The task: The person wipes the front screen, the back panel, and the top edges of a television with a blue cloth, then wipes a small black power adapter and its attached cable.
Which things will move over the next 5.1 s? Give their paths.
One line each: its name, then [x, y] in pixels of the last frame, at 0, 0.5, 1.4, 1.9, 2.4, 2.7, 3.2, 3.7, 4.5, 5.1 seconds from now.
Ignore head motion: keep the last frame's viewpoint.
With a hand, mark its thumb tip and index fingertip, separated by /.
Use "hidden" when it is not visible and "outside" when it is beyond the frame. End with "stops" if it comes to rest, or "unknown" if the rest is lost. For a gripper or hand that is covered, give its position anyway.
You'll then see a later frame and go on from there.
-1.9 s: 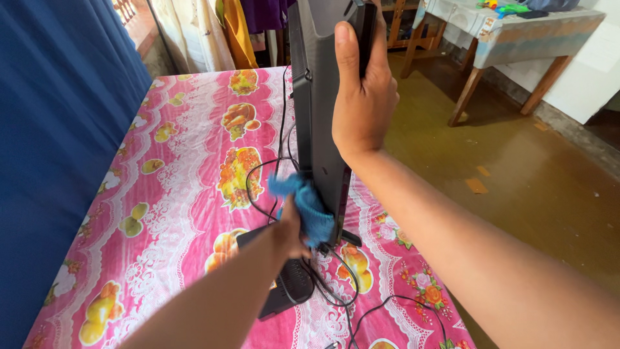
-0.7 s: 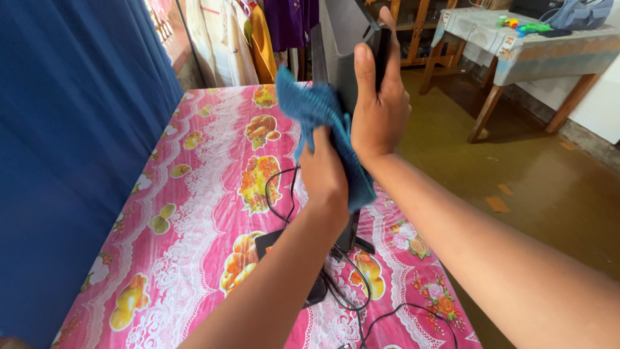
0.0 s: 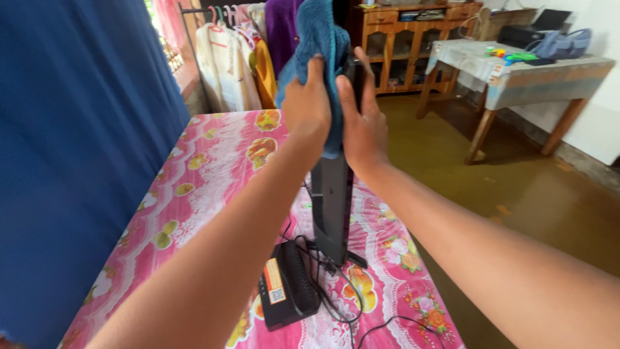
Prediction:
blue cloth: [318, 53] [308, 91] [305, 129] [307, 113] [309, 195] [307, 102] [321, 211] [323, 85] [389, 257] [507, 255]
left hand: [312, 58]/[307, 78] [309, 71]/[310, 89] [300, 129]/[298, 134] [300, 99]/[307, 117] [305, 176]/[327, 192] [304, 101]/[310, 111] [311, 191]/[312, 206] [310, 77]/[301, 93] [317, 172]/[316, 168] [409, 188]/[398, 174]
right hand: [345, 79]/[364, 47] [361, 39]/[352, 38] [330, 58]/[322, 25] [335, 57]/[328, 24] [334, 52]/[320, 30] [336, 51]/[324, 43] [338, 53]/[329, 18] [370, 61]/[331, 79] [375, 198]/[363, 213] [498, 199]/[486, 218]

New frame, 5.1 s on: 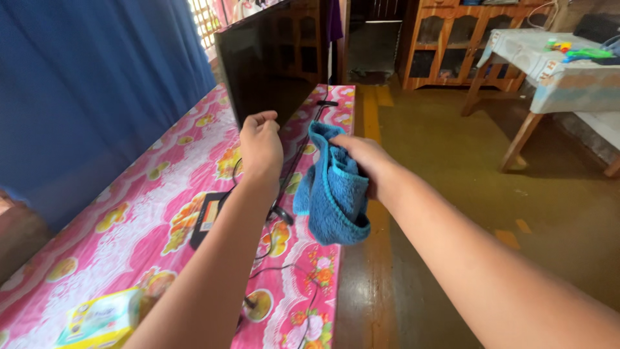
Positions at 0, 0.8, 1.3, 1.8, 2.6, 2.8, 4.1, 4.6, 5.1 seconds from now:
blue cloth: [333, 186] [357, 130] [314, 25] [298, 33] [302, 11] [290, 23] [267, 38] [275, 17] [276, 24]
left hand: [270, 126]/[272, 117] [297, 62]/[303, 61] outside [256, 1]/[249, 18] [247, 10]/[229, 21] [268, 19]/[250, 40] [273, 19]/[258, 42] [268, 15]/[252, 42] [256, 18]/[228, 38]
right hand: [332, 142]/[322, 156] [349, 88]/[343, 98] outside outside/[266, 4] outside/[271, 2] [254, 10]/[251, 23] [248, 44]/[251, 59] [250, 34]/[254, 48] [244, 18]/[247, 36]

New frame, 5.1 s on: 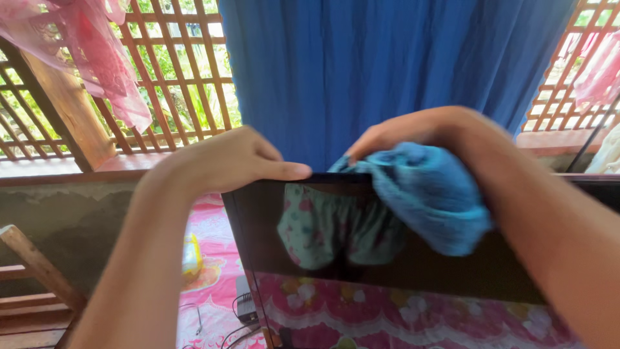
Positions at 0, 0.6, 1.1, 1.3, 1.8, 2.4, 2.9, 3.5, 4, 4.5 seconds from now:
blue cloth: [426, 194] [349, 190] [508, 178] [430, 183] [423, 190] outside [537, 170] outside [518, 164] outside
left hand: [305, 178]/[280, 172] [260, 139]/[254, 173] [272, 146]/[267, 154] [272, 146]/[240, 167] [319, 147]/[308, 148] [564, 162]/[523, 158] [552, 161]/[496, 169] [557, 160]/[496, 165] [536, 157]/[495, 163] [547, 150]/[568, 148]
right hand: [349, 158]/[351, 179] [276, 149]/[290, 158] [442, 147]/[442, 141] [366, 143]/[376, 149] [377, 152]/[365, 157] [582, 147]/[566, 157] [484, 151]/[472, 166] [610, 155]/[596, 166] [464, 153]/[463, 161] outside

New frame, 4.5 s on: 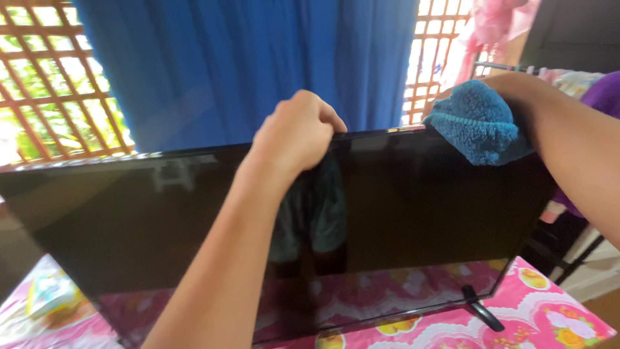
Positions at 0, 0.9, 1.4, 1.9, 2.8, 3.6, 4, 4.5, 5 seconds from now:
blue cloth: [477, 123] [538, 148] [575, 146] [554, 141] [531, 149] [546, 156] [511, 232] [449, 260] [290, 301]
left hand: [316, 134]/[340, 131] [488, 119]/[465, 122] [524, 118]/[495, 122] [514, 110]/[493, 119] [549, 111]/[536, 115] [558, 115]/[542, 112] [538, 129]/[532, 110] [369, 149]/[335, 115] [76, 254]/[56, 242]
right hand: [411, 119]/[416, 116] [498, 118]/[483, 125] [521, 113]/[511, 130] [538, 110]/[515, 108] [593, 98]/[568, 101] [583, 122]/[588, 114] [550, 204]/[546, 206] [472, 213]/[482, 211] [273, 294]/[274, 277]

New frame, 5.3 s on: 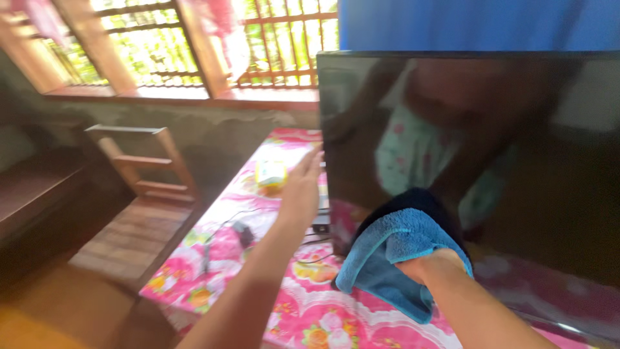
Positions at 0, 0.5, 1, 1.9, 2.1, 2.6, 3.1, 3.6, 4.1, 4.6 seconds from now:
blue cloth: [397, 252] [408, 263] [432, 271] [273, 245] [265, 241] [269, 247] [238, 196] [263, 176] [259, 164] [265, 180]
small black power adapter with cable: [242, 233] [242, 233] [242, 233] [242, 233] [242, 233] [244, 234] [230, 209] [228, 186] [244, 168] [249, 175]
left hand: [317, 155]/[320, 143] [328, 166]/[329, 146] [324, 174]/[326, 146] [264, 231]/[283, 226] [267, 227]/[272, 229] [236, 233]/[250, 217] [227, 196]/[237, 205] [221, 179]/[230, 182] [236, 162]/[239, 158] [244, 166]/[254, 164]
right hand: [390, 241]/[382, 238] [413, 271]/[415, 260] [417, 267]/[426, 261] [295, 216]/[284, 224] [269, 206]/[276, 213] [263, 238]/[283, 220] [240, 186]/[247, 171] [264, 171]/[267, 163] [267, 133]/[259, 146] [275, 142]/[270, 153]

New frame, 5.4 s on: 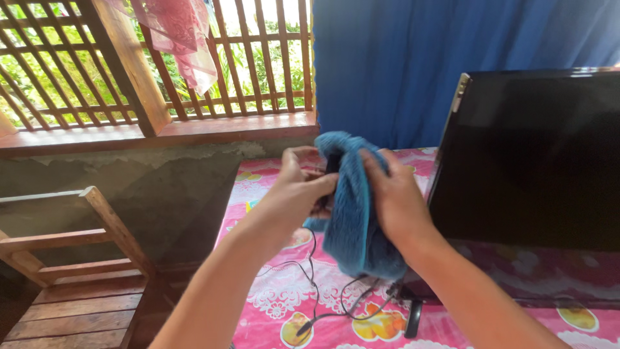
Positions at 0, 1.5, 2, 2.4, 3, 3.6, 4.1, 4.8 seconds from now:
blue cloth: [354, 208] [376, 254] [293, 224] [299, 226] [310, 212] [363, 214] [305, 236] [312, 225]
small black power adapter with cable: [327, 184] [357, 224] hidden hidden hidden [249, 202] hidden hidden
left hand: [337, 179]/[319, 159] [353, 209]/[342, 183] [291, 202]/[298, 184] [303, 190]/[312, 185] [300, 165]/[329, 175] [242, 172]/[278, 187] [279, 184]/[301, 185] [293, 174]/[306, 184]
right hand: [360, 153]/[347, 159] [396, 189]/[374, 184] [290, 181]/[304, 181] [322, 169]/[315, 176] [321, 162]/[311, 161] [403, 155]/[376, 164] [309, 175]/[317, 182] [317, 170]/[319, 177]

